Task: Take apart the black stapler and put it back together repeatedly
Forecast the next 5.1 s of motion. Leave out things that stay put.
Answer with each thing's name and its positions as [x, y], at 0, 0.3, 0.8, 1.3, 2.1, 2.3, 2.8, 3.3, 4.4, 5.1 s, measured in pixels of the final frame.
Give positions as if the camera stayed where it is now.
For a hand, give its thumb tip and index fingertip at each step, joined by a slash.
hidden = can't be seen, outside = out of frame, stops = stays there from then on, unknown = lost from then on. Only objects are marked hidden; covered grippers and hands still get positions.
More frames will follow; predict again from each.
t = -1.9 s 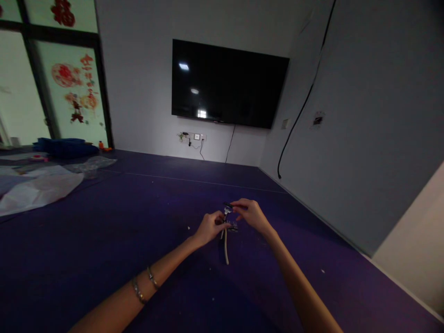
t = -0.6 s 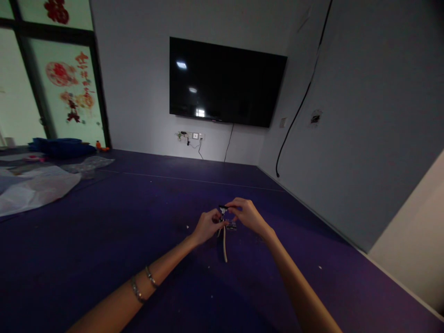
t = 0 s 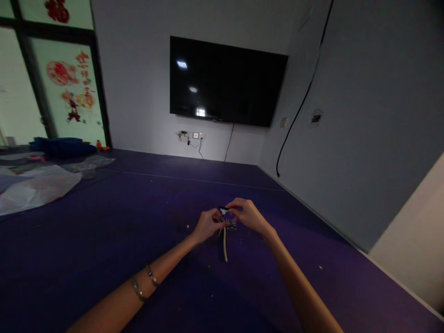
black and grey razor: [221, 216] [222, 218] [222, 218] [217, 208] [224, 217] [223, 223] [221, 225] [216, 231] [217, 237] [217, 237]
left hand: [229, 223]/[220, 222] [230, 224]/[221, 222] [229, 222]/[221, 221] [220, 202]/[221, 200] [218, 223]/[216, 214] [216, 222]/[212, 220] [213, 219]/[212, 222] [201, 214]/[202, 214] [228, 224]/[229, 223] [226, 226]/[231, 227]
right hand: [231, 211]/[225, 211] [231, 211]/[225, 212] [230, 211]/[224, 211] [229, 207]/[226, 206] [223, 218]/[225, 225] [224, 224]/[227, 229] [222, 228]/[224, 228] [216, 231]/[220, 227] [233, 222]/[230, 220] [234, 224]/[227, 216]

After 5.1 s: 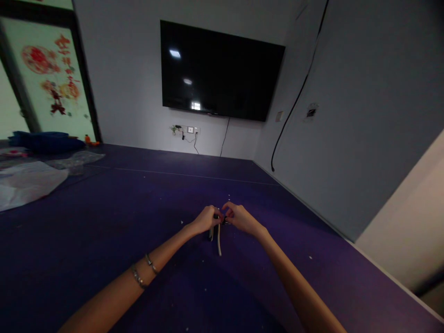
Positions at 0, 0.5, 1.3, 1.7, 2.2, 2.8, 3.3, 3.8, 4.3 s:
black and grey razor: [211, 232] [211, 232] [211, 232] [211, 232] [211, 232] [211, 227] [213, 223] [216, 217] [227, 216]
left hand: [221, 220]/[225, 222] [221, 211]/[222, 211] [224, 223]/[225, 212] [224, 223]/[225, 215] [224, 223]/[225, 218] [213, 219]/[210, 219] [216, 229]/[211, 229] [217, 222]/[212, 226] [228, 226]/[223, 227]
right hand: [228, 219]/[221, 211] [227, 211]/[225, 209] [233, 216]/[228, 216] [231, 217]/[227, 216] [231, 218]/[226, 218] [239, 216]/[235, 217] [236, 219]/[231, 220] [223, 212]/[223, 213] [225, 216]/[227, 215]

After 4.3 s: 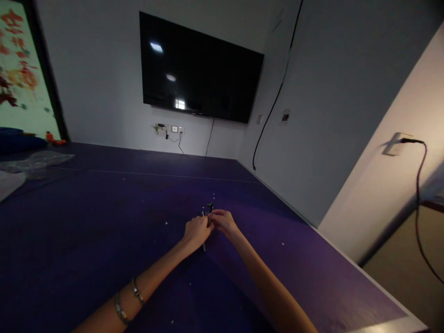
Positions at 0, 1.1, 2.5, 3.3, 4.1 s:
black and grey razor: [210, 214] [254, 224] stops
long curved beige handle: [204, 245] [205, 229] [264, 220] [263, 225] [261, 222]
bunch of small dark razor cartridges: [210, 217] [210, 217] [211, 217] [210, 216] [220, 220]
left hand: [212, 224]/[208, 225] [204, 231]/[200, 234] [210, 220]/[210, 209] [207, 220]/[209, 208] [216, 224]/[219, 210]
right hand: [209, 215]/[211, 213] [253, 220]/[252, 220] [259, 214]/[259, 218] [259, 217]/[260, 221] [231, 229]/[226, 212]

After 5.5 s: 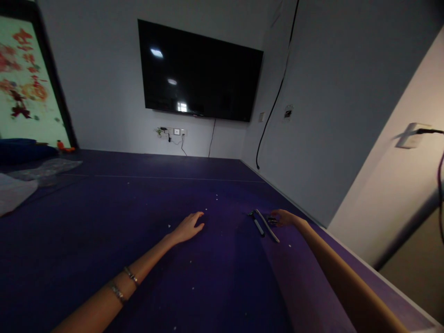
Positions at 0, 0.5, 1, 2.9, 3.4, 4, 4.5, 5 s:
black and grey razor: [257, 225] [257, 225] [257, 225] [257, 225] [257, 225] [257, 225] [257, 222] [236, 217]
left hand: [203, 224]/[204, 216] [173, 221]/[173, 214] [154, 223]/[156, 216] [180, 220]/[185, 218] [179, 223]/[184, 221] [181, 221]/[186, 219] [204, 219]/[208, 220] [221, 216]/[220, 224]

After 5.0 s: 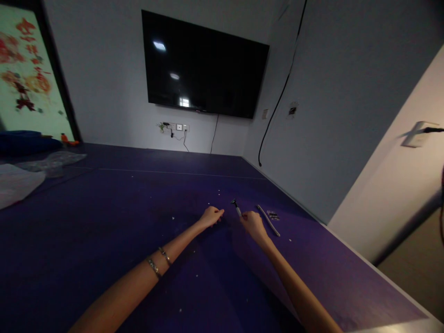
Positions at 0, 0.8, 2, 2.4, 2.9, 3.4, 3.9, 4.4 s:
black and grey razor: [238, 211] [196, 215] [193, 211] [193, 211] [193, 211] stops
long curved beige handle: [268, 220] [268, 220] [248, 219] [209, 218] [205, 217] stops
bunch of small dark razor cartridges: [273, 216] [273, 216] [273, 216] [273, 216] [273, 216] [273, 216] [275, 215] [260, 214]
left hand: [223, 210]/[222, 218] [200, 208]/[197, 214] [196, 216]/[192, 219] [196, 216]/[192, 219] [196, 215]/[192, 218] [189, 208]/[188, 216] stops
right hand: [241, 217]/[241, 223] [227, 215]/[230, 220] [248, 220]/[250, 227] [210, 218]/[213, 222] [203, 216]/[207, 219] [253, 210]/[253, 205] [271, 218]/[271, 209] [256, 216]/[258, 205]

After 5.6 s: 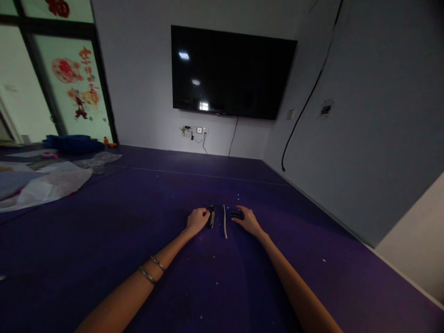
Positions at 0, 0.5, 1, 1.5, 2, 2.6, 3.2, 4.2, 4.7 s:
black and grey razor: [212, 217] [212, 217] [212, 217] [212, 217] [212, 217] [212, 217] [213, 219] [202, 218] hidden
left hand: [208, 212]/[207, 219] [208, 212]/[207, 219] [198, 204]/[197, 204] [190, 207]/[190, 202] [190, 207]/[190, 202] [200, 203]/[197, 205] [217, 210]/[213, 211] [205, 206]/[207, 214] unknown
right hand: [233, 219]/[236, 207] [233, 219]/[235, 207] [252, 215]/[251, 208] [257, 217]/[255, 213] stops

